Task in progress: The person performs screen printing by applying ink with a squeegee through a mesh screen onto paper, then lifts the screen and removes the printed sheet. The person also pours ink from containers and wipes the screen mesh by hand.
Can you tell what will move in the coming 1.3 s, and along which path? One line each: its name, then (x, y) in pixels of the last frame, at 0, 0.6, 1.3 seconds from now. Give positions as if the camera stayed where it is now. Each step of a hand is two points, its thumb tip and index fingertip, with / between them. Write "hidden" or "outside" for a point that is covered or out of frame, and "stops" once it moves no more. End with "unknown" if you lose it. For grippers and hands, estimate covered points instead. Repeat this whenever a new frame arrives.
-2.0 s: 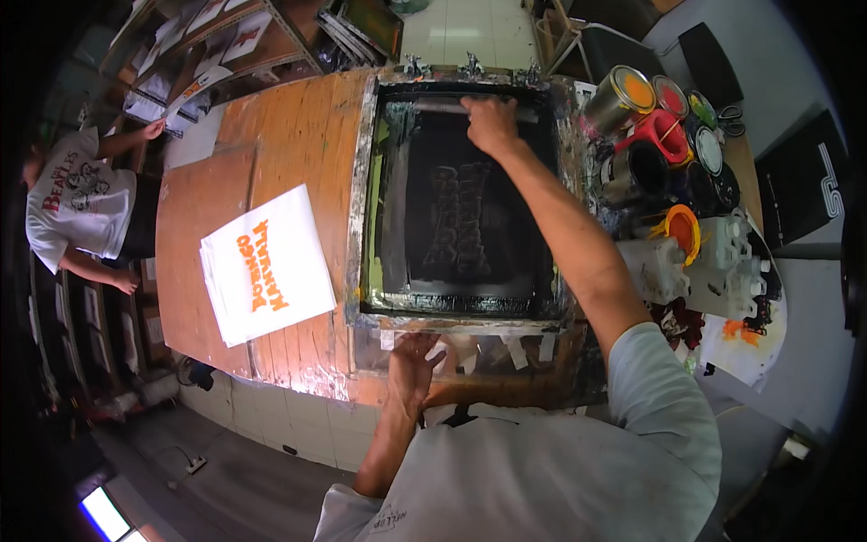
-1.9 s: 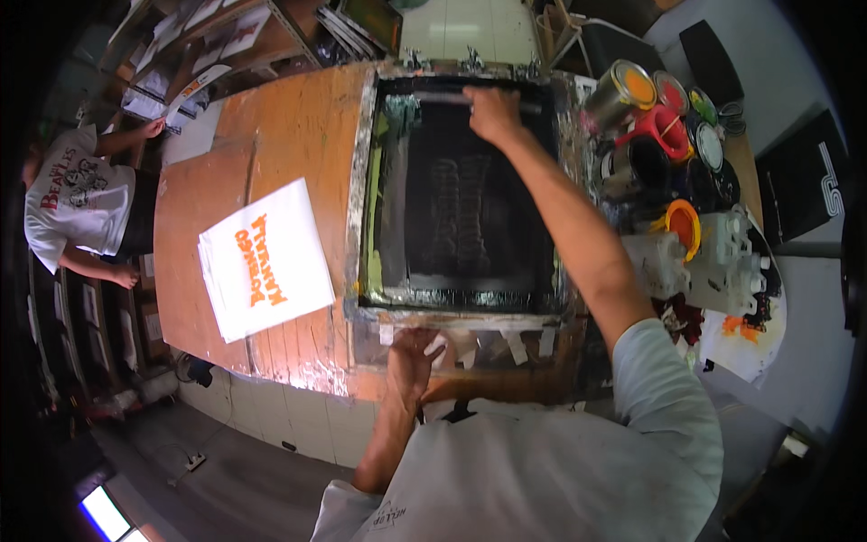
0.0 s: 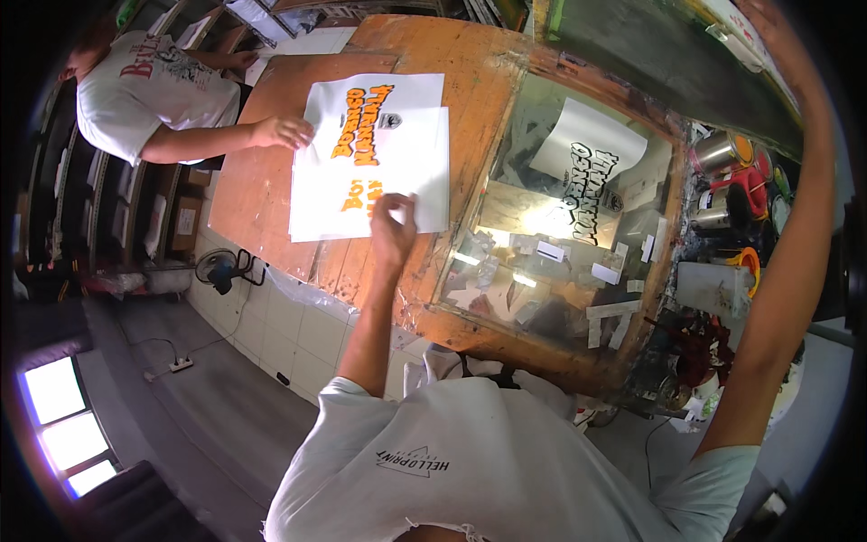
screen printing frame: (664, 61) (672, 55) (648, 45)
white sheet with orange lettering: (368, 194) (367, 173) (545, 161)
left hand: (405, 200)/(401, 202) (412, 188)/(410, 189) (606, 220)/(606, 186)
right hand: outside/(746, 17) outside/(745, 27) outside/(744, 46)

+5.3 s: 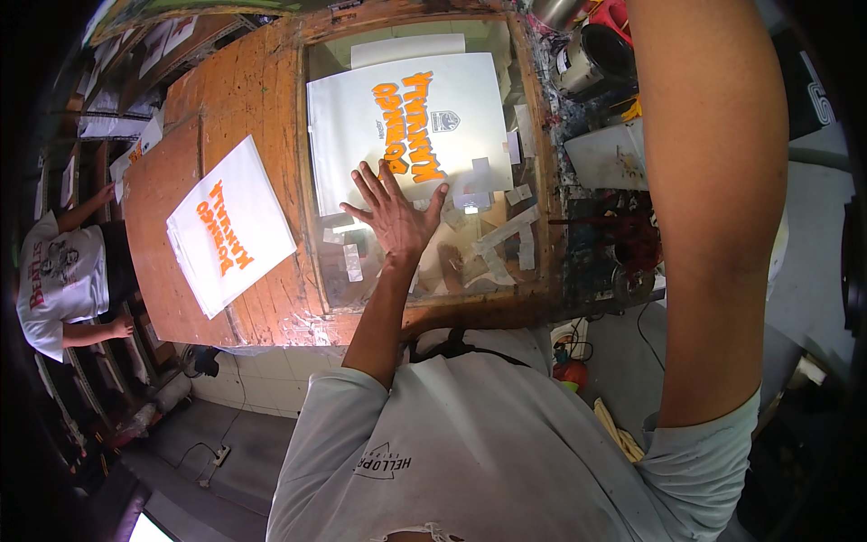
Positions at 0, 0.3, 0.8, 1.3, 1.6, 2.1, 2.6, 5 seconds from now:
screen printing frame: hidden hidden hidden outside (400, 90) (416, 117) (415, 111) outside
squeegee: hidden hidden hidden hidden (366, 147) (429, 212) (412, 70) hidden
white sheet with orange lettering: (409, 131) (408, 131) (407, 130) (404, 133) hidden hidden hidden (185, 205)

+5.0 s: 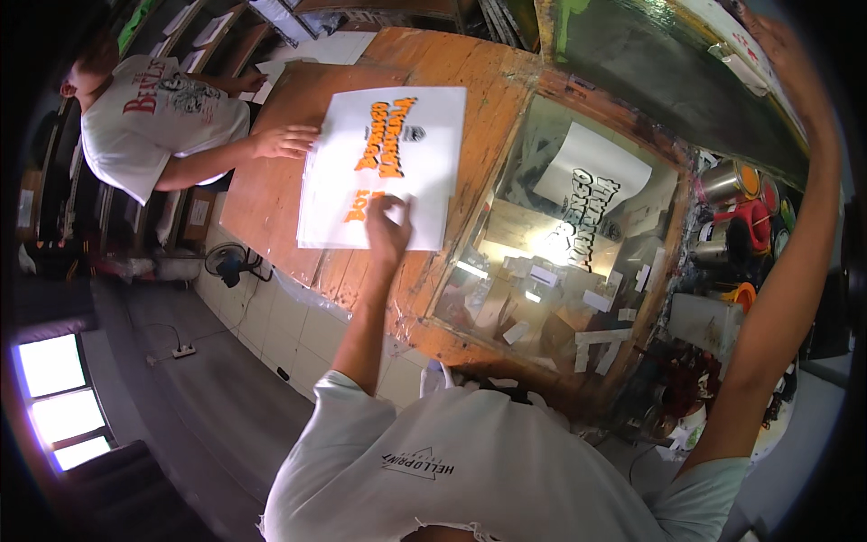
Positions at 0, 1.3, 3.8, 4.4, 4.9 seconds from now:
screen printing frame: (671, 70) hidden hidden (609, 212) (590, 209)
squeegee: hidden hidden hidden (578, 286) (561, 281)
white sheet with orange lettering: (386, 141) (205, 142) stops
white sheet with orange lettering: (355, 217) (577, 204) (582, 216) hidden hidden
left hand: (406, 204)/(396, 204) (614, 239)/(615, 205) (576, 278)/(553, 224) (518, 285)/(521, 278) (509, 299)/(513, 294)

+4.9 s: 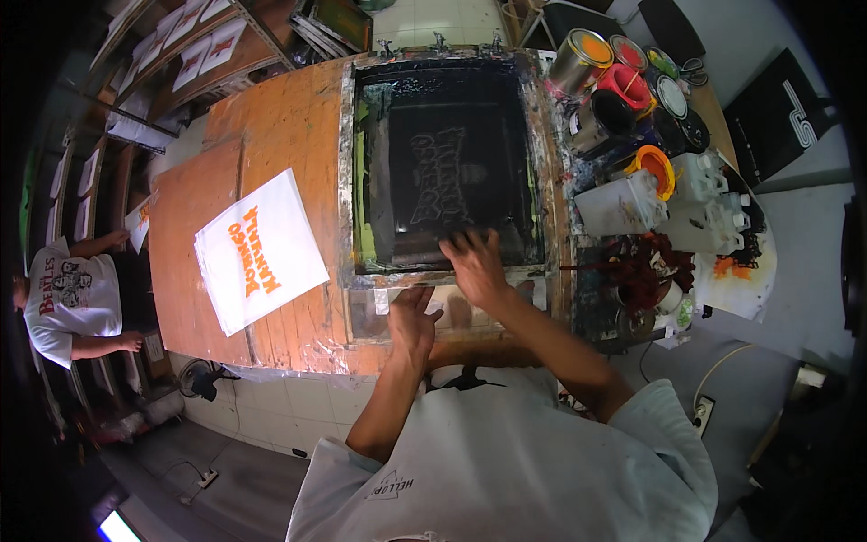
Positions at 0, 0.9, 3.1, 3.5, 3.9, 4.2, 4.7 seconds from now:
screen printing frame: (446, 168) (446, 166) (421, 20) (426, 20) (427, 24) stops
squeegee: (451, 248) (448, 81) hidden hidden hidden hidden hidden
left hand: (412, 289)/(416, 282) (409, 301)/(416, 297) (326, 266)/(313, 269) (314, 263)/(311, 269) (314, 265)/(312, 267) (319, 265)/(309, 267) (311, 271)/(310, 269)
right hand: (459, 258)/(446, 240) (449, 89)/(438, 75) outside outside outside outside outside

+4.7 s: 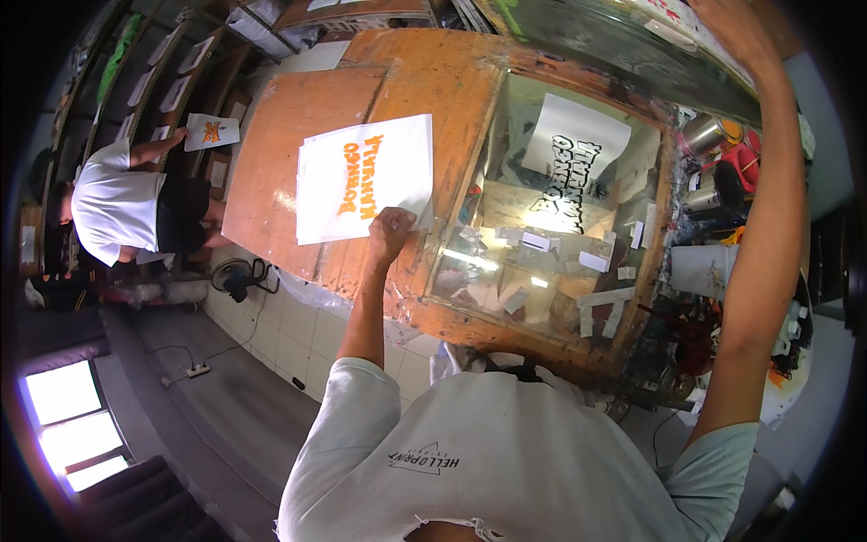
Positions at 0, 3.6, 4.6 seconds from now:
screen printing frame: (630, 47) (603, 31) (573, 173)
white sheet with orange lettering: (364, 178) (579, 178) hidden
left hand: (411, 217)/(409, 215) (575, 235)/(552, 186) (504, 271)/(512, 267)
right hand: outside/(682, 5) outside (556, 246)/(550, 230)

